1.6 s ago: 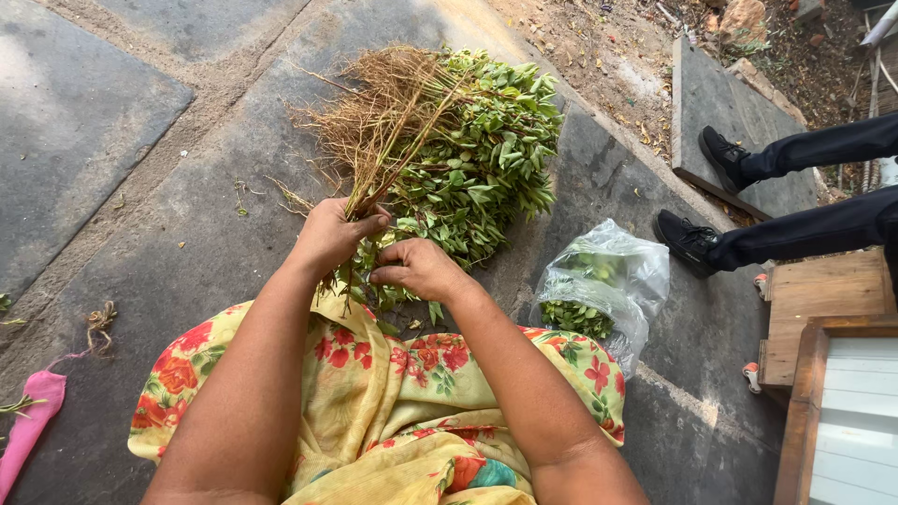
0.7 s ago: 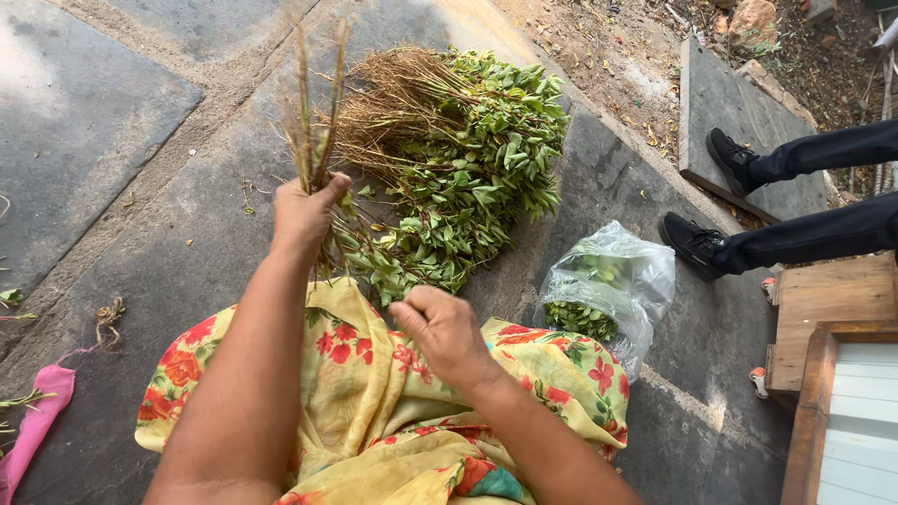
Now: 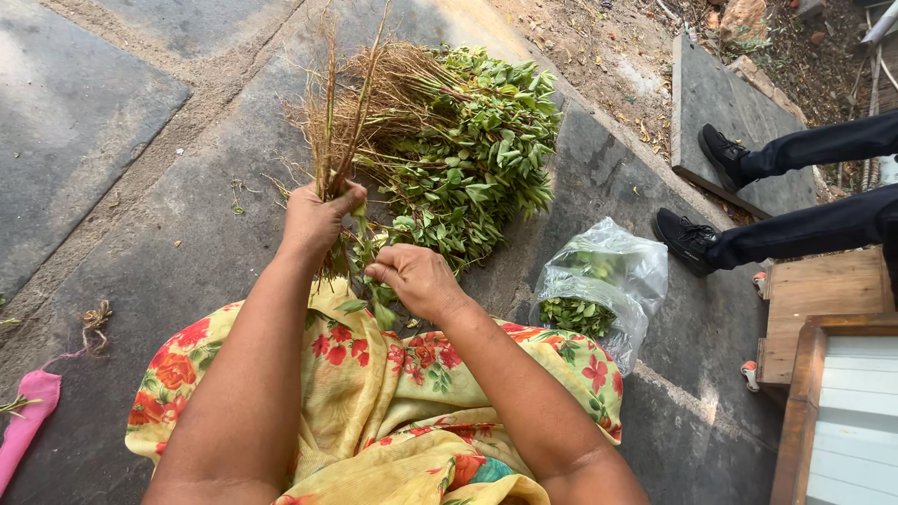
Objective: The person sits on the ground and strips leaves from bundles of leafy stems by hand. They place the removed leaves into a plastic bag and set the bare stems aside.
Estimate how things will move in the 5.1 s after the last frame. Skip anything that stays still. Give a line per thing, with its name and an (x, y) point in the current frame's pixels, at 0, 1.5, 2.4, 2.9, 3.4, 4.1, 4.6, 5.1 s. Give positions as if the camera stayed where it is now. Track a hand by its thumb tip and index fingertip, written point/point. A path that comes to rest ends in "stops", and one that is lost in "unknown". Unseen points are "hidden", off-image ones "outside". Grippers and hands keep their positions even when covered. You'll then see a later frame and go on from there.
thick bunch of brown rooted stems: (331, 175) (301, 168) (366, 204) (344, 196) (333, 185) (316, 169) (338, 176) (359, 193)
left hand: (358, 192)/(355, 192) (324, 182)/(323, 187) (393, 229)/(395, 222) (369, 206)/(369, 202) unknown
right hand: (366, 279)/(380, 281) (405, 244)/(404, 245) (385, 253)/(390, 248) (542, 301)/(543, 304) (609, 296)/(624, 301) (388, 231)/(402, 192) (378, 245)/(382, 242) (378, 245)/(381, 248)

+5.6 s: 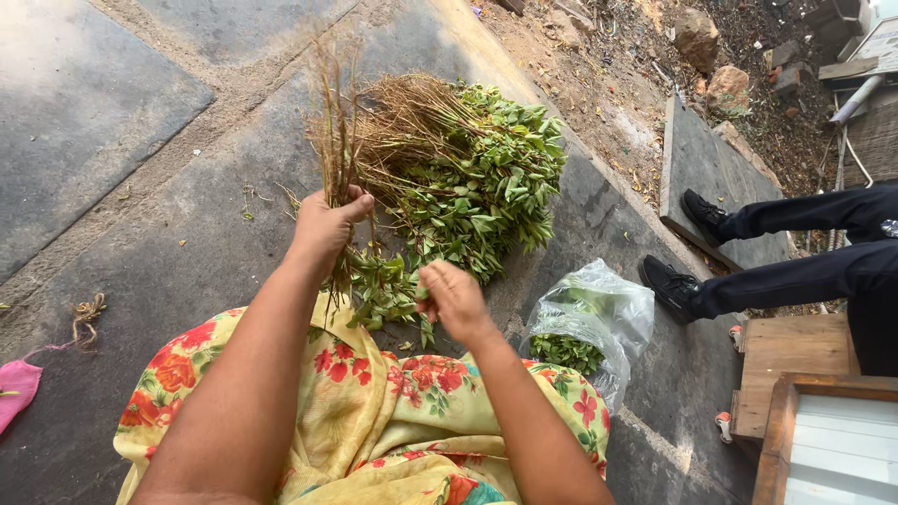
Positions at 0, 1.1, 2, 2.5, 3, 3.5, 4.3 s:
thick bunch of brown rooted stems: (337, 185) (380, 225) (312, 191) (346, 193) (351, 194) (328, 186) (330, 187)
left hand: (369, 198)/(362, 196) (400, 249)/(401, 244) (352, 200)/(349, 202) (374, 203)/(371, 208) (377, 207)/(375, 207) (357, 191)/(354, 194) (361, 187)/(356, 190)
right hand: (418, 271)/(419, 292) (399, 315)/(405, 303) (367, 313)/(377, 324) (412, 261)/(401, 259) (381, 263)/(391, 272) (430, 260)/(426, 258) (381, 279)/(378, 257)

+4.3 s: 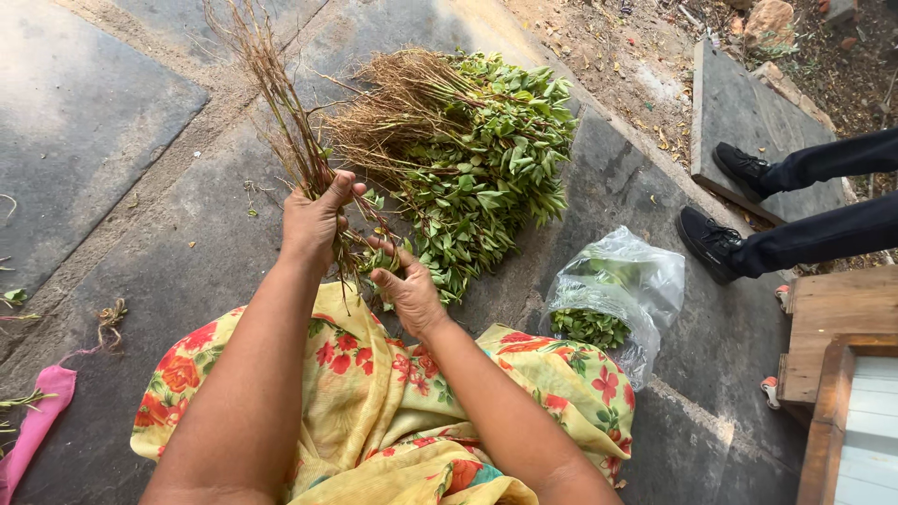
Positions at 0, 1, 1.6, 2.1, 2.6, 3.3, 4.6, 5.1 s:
thick bunch of brown rooted stems: (317, 177) (380, 230) (367, 201) (311, 169) hidden hidden hidden hidden
thin bunch of leafy stems: hidden hidden hidden (394, 242) (483, 278) (573, 382) (475, 268) (476, 252)
left hand: (347, 174)/(345, 177) (386, 254)/(373, 239) (384, 222)/(382, 221) (321, 182)/(305, 183) (290, 292)/(221, 231) (595, 378)/(584, 363) (504, 282)/(488, 257) (499, 259)/(487, 247)
right hand: (378, 266)/(375, 243) (398, 294)/(406, 291) (384, 236)/(373, 231) (393, 248)/(403, 244) (483, 284)/(478, 273) (615, 390)/(608, 351) (497, 291)/(490, 290) (525, 258)/(513, 258)

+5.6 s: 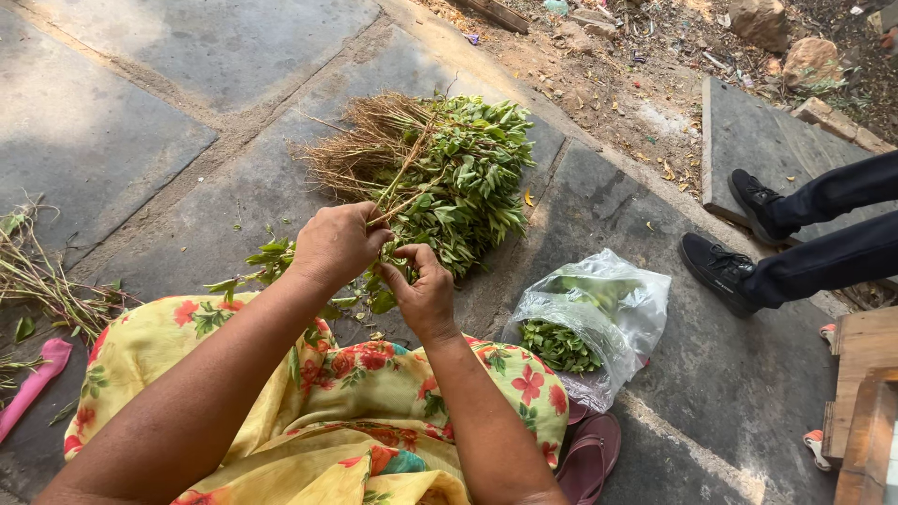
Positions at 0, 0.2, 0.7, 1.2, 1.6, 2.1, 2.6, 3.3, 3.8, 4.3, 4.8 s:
thin bunch of leafy stems: (368, 227) (376, 238) (381, 254) (369, 231) (315, 191) (386, 235) (376, 238) (316, 184) (357, 208) (340, 209) (344, 207)
left hand: (389, 234)/(381, 228) (396, 248)/(392, 241) (396, 277)/(399, 267) (392, 236)/(388, 232) (351, 186)/(345, 181) (401, 236)/(394, 229) (395, 249)/(391, 242) (357, 193)/(348, 192) (388, 206)/(377, 201) (375, 193)/(376, 197) (371, 193)/(369, 195)
right hand: (383, 262)/(397, 249) (401, 253)/(383, 248) (378, 307)/(364, 312) (384, 274)/(385, 277) (390, 278)/(387, 288) (402, 266)/(397, 263) (377, 280)/(385, 280) (376, 296)/(379, 307) (417, 263)/(418, 242) (401, 273)/(394, 278) (381, 288)/(376, 310)

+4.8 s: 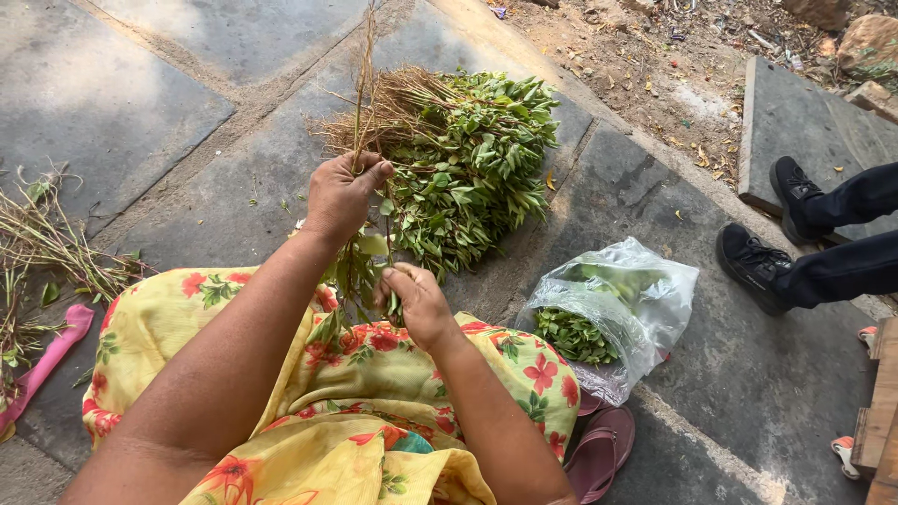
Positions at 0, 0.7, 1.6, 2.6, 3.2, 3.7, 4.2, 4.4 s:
thin bunch of leafy stems: (355, 182) (392, 199) (389, 202) (346, 164) (376, 170) (405, 188) (387, 177) (335, 143)
left hand: (384, 168)/(382, 170) (425, 187)/(418, 190) (394, 184)/(381, 188) (353, 126)/(346, 136) (394, 150)/(373, 152) (425, 173)/(407, 174) (386, 146)/(376, 148) (344, 116)/(335, 119)
right hand: (391, 267)/(384, 290) (390, 254)/(393, 239) (383, 272)/(375, 285) (574, 311)/(602, 323) (376, 246)/(392, 236) (390, 247)/(392, 246) (384, 264)/(391, 278) (414, 258)/(405, 277)

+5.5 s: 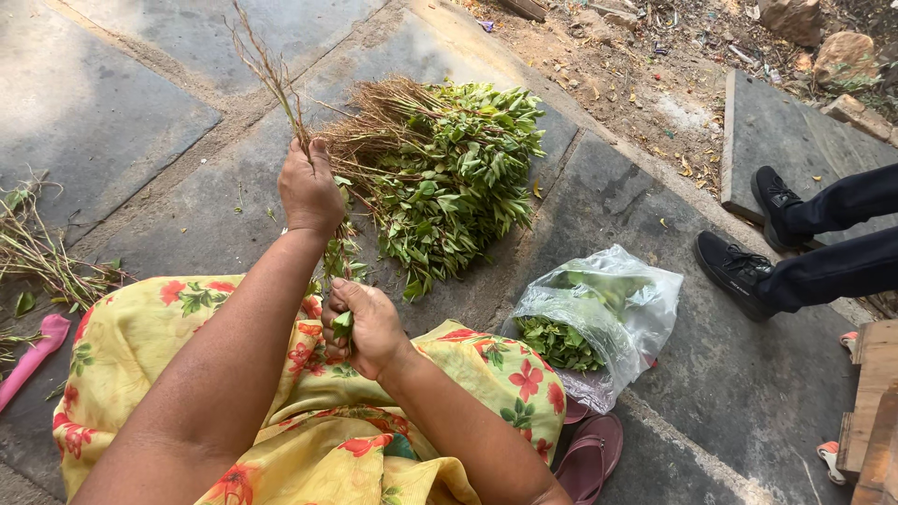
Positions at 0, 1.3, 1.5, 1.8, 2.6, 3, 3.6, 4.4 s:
thin bunch of leafy stems: (313, 166) (376, 212) (378, 209) (389, 223) (368, 201) (296, 163) (347, 175) (343, 178)
left hand: (306, 132)/(311, 144) (395, 179)/(391, 199) (399, 188)/(398, 207) (409, 213)/(395, 233) (378, 179)/(377, 193) (297, 124)/(309, 146) (358, 149)/(362, 172) (348, 139)/(348, 164)
right hand: (341, 284)/(338, 314) (365, 300)/(368, 293) (379, 266)/(385, 260) (355, 290)/(361, 277) (370, 273)/(371, 279) (340, 315)/(341, 331) (411, 271)/(412, 258) (564, 326)/(600, 322)

